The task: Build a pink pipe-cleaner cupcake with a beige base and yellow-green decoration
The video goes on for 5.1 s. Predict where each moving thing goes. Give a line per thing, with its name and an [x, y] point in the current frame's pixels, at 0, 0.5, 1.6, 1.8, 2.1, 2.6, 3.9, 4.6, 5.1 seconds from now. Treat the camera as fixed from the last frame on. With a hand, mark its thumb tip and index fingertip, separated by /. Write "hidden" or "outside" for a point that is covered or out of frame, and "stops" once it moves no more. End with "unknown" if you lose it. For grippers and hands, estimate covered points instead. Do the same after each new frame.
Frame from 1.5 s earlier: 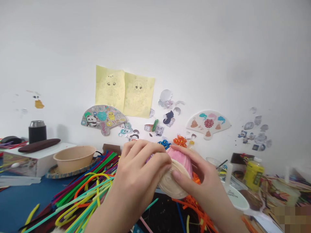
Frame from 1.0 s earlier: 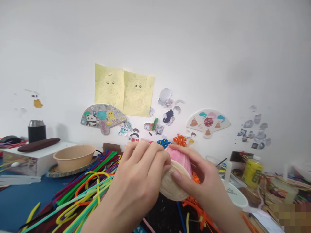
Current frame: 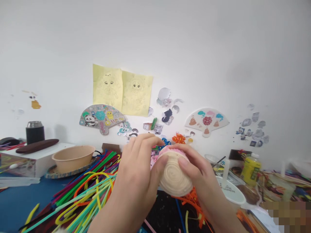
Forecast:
pink pipe-cleaner cupcake with beige spiral base: [174, 172] [170, 157] [170, 168] [171, 169] [172, 168] [179, 169] [170, 160] [174, 165] [172, 169]
left hand: [162, 155]/[164, 147] [166, 154]/[162, 141] [174, 159]/[171, 145] [174, 159]/[169, 146] [171, 157]/[167, 146] [165, 152]/[173, 145] [164, 151]/[165, 139] [168, 157]/[174, 157] [162, 157]/[173, 157]
right hand: [175, 156]/[170, 150] [165, 173]/[168, 139] [160, 170]/[168, 143] [160, 172]/[167, 147] [156, 178]/[164, 147] [159, 179]/[170, 153] [165, 163]/[166, 143] [175, 170]/[174, 147] [171, 173]/[172, 150]

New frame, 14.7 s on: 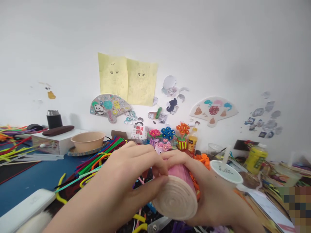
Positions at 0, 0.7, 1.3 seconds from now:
pink pipe-cleaner cupcake with beige spiral base: [175, 192] [175, 196] [164, 206]
left hand: [160, 175]/[164, 183] [156, 173]/[160, 184] [151, 182]/[150, 194]
right hand: [174, 217]/[163, 169] [173, 220]/[162, 176] outside/[159, 193]

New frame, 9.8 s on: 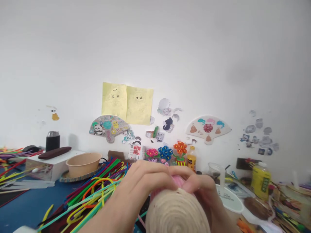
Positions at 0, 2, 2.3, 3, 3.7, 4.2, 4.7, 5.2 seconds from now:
pink pipe-cleaner cupcake with beige spiral base: [176, 208] [178, 203] [178, 204] [183, 195] [193, 183] [184, 178] [182, 177] [174, 170]
left hand: [164, 192]/[180, 194] [171, 199]/[183, 186] [173, 207]/[184, 190] [182, 220]/[181, 164] [185, 203]/[176, 155] [192, 204]/[169, 148] [183, 188]/[172, 149] [175, 181]/[169, 152]
right hand: outside/[182, 193] [163, 219]/[185, 194] [162, 200]/[184, 193] [165, 214]/[190, 177] [175, 204]/[202, 164] [182, 180]/[197, 169] [170, 179]/[196, 171] [167, 180]/[184, 163]

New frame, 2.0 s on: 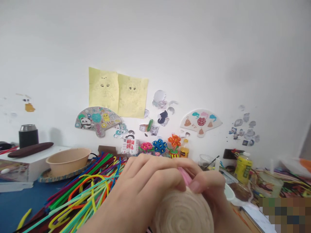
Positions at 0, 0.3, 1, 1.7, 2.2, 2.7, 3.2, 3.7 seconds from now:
pink pipe-cleaner cupcake with beige spiral base: [184, 207] [183, 207] [189, 197] [201, 182] [189, 177] [185, 174] [174, 166] [170, 167]
left hand: [174, 202]/[189, 187] [177, 212]/[190, 191] [188, 227]/[187, 161] [190, 205]/[180, 150] [196, 204]/[171, 142] [185, 186]/[173, 143] [175, 177]/[168, 146] [168, 178]/[169, 152]
right hand: [164, 226]/[191, 196] [162, 202]/[189, 194] [168, 221]/[197, 175] [181, 208]/[211, 160] [187, 179]/[203, 165] [171, 177]/[203, 168] [166, 176]/[187, 158] [163, 190]/[177, 146]

